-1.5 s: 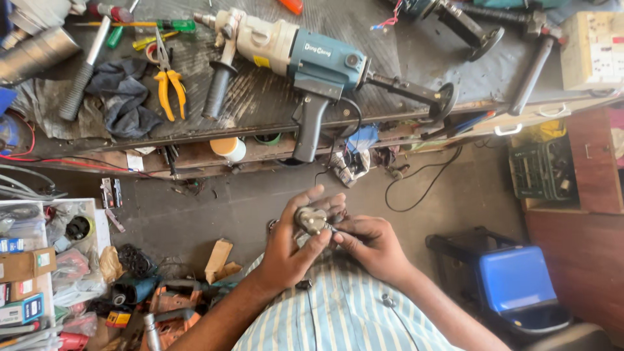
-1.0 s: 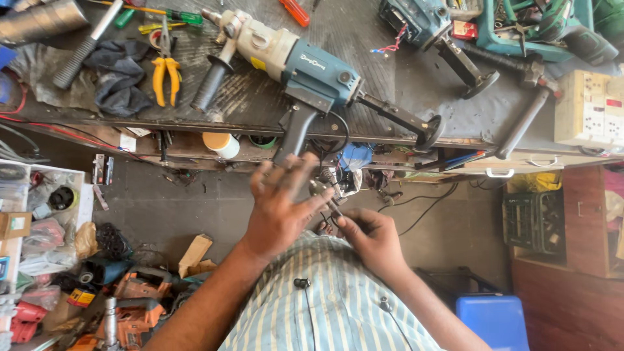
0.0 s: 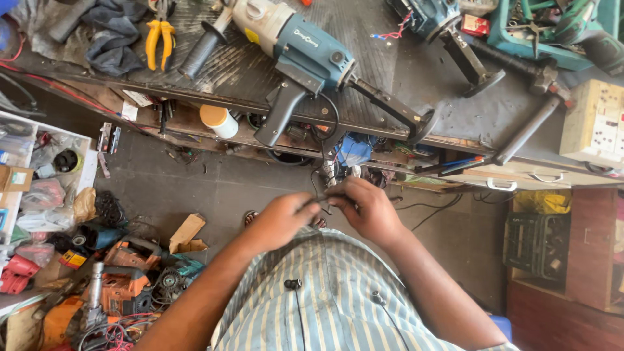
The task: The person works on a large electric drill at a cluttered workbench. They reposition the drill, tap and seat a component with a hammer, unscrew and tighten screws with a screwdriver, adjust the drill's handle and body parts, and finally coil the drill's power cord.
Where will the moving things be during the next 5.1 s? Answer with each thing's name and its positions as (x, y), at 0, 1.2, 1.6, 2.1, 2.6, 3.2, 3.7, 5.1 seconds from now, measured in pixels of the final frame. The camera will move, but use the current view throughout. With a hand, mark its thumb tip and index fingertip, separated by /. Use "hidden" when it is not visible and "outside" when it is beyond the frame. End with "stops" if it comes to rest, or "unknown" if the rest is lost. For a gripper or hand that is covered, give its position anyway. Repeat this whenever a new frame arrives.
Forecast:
black and yellow power cord with plug: (324, 198) (316, 223) (242, 184) (168, 182) (268, 217) (160, 144) (207, 185) (99, 102)
left hand: (318, 209)/(315, 211) (306, 225)/(305, 233) (230, 197)/(238, 197) (131, 189)/(150, 179) (245, 229)/(260, 244) (96, 143)/(130, 150) (172, 181)/(198, 193) (63, 98)/(83, 92)
right hand: (335, 200)/(332, 190) (337, 226)/(341, 219) (315, 243)/(314, 234) (306, 230)/(303, 223) (300, 191)/(311, 178) (242, 208)/(261, 166) (256, 195)/(279, 190) (246, 200)/(248, 185)

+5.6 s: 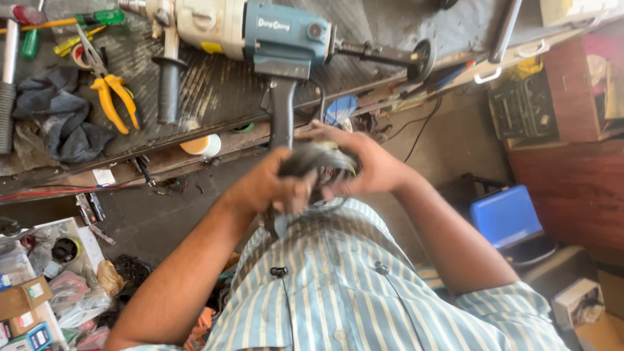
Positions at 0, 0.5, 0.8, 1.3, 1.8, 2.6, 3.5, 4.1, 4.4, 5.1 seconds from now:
black and yellow power cord with plug: (320, 168) (351, 98) (358, 106) (358, 106) (359, 120) (367, 96) (364, 96) (357, 111) (350, 120) (347, 116)
left hand: (307, 190)/(310, 193) (344, 95)/(331, 94) (348, 102)/(336, 86) (356, 125)/(316, 79) (370, 134)/(348, 99) (314, 98)/(314, 109) (376, 117)/(334, 85) (351, 107)/(331, 102) (331, 118)/(320, 111) (333, 110)/(333, 110)
right hand: (321, 175)/(316, 139) (363, 90)/(362, 92) (369, 95)/(376, 105) (351, 109)/(349, 102) (368, 136)/(359, 126) (370, 95)/(371, 73) (372, 94)/(356, 91) (366, 107)/(368, 109) (349, 115)/(343, 103) (352, 101)/(350, 94)

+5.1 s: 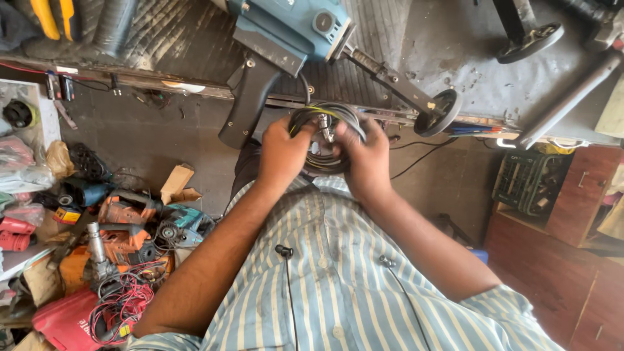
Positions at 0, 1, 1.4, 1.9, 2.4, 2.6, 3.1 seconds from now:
black and yellow power cord with plug: (326, 137) (321, 140) (319, 136) (294, 146) (284, 187) (343, 141) (305, 140)
left hand: (314, 121)/(316, 119) (271, 123)/(290, 121) (324, 154)/(313, 128) (240, 210)/(241, 194) (270, 208)/(271, 189) (226, 234)/(223, 223) (285, 177)/(278, 152)
right hand: (336, 125)/(340, 113) (341, 117)/(336, 124) (341, 123)/(340, 122) (301, 136)/(308, 126) (286, 180)/(288, 166) (355, 120)/(359, 117) (341, 120)/(334, 135)

